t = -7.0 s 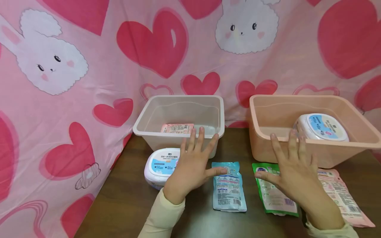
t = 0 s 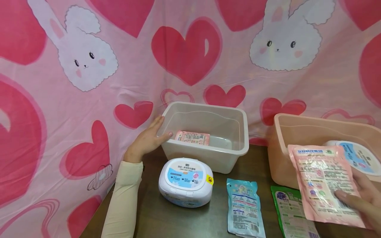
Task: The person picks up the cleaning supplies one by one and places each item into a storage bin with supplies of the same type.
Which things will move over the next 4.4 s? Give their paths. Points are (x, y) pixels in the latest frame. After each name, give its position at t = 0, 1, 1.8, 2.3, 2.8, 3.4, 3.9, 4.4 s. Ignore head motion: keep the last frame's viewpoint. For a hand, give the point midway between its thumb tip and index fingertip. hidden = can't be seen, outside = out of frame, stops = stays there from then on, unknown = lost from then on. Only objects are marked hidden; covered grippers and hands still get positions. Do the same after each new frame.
pink detergent pouch: (326, 184) hidden (264, 136) (234, 127) (234, 127) (235, 129) (219, 142) (219, 142)

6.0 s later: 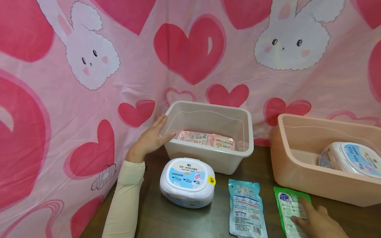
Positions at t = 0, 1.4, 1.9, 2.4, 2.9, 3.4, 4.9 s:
green detergent pouch: (295, 213) hidden hidden (285, 204) (282, 189) (296, 170) hidden

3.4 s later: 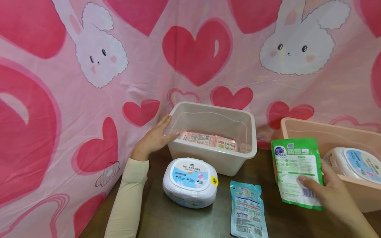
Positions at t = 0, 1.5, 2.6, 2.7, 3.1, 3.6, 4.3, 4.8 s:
green detergent pouch: (298, 173) hidden (246, 128) (246, 128) (224, 142) stops

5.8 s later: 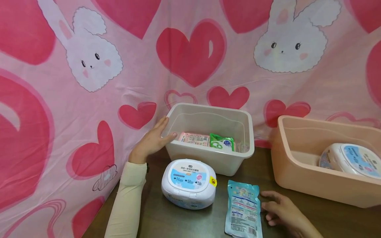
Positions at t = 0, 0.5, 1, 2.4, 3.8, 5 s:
blue detergent pouch: (243, 210) (241, 210) (248, 206) (275, 179) (286, 145) (242, 127)
right hand: (263, 203) (258, 212) (260, 200) (274, 179) (288, 145) (247, 122)

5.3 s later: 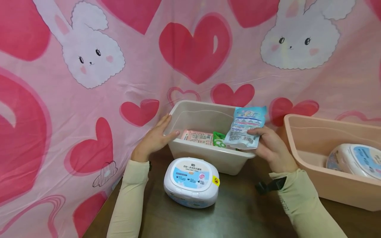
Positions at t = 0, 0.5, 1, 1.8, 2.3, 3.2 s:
blue detergent pouch: (246, 128) (246, 129) (233, 136) (228, 142) stops
right hand: (250, 123) (250, 125) (247, 121) (244, 121) (255, 127) (273, 145)

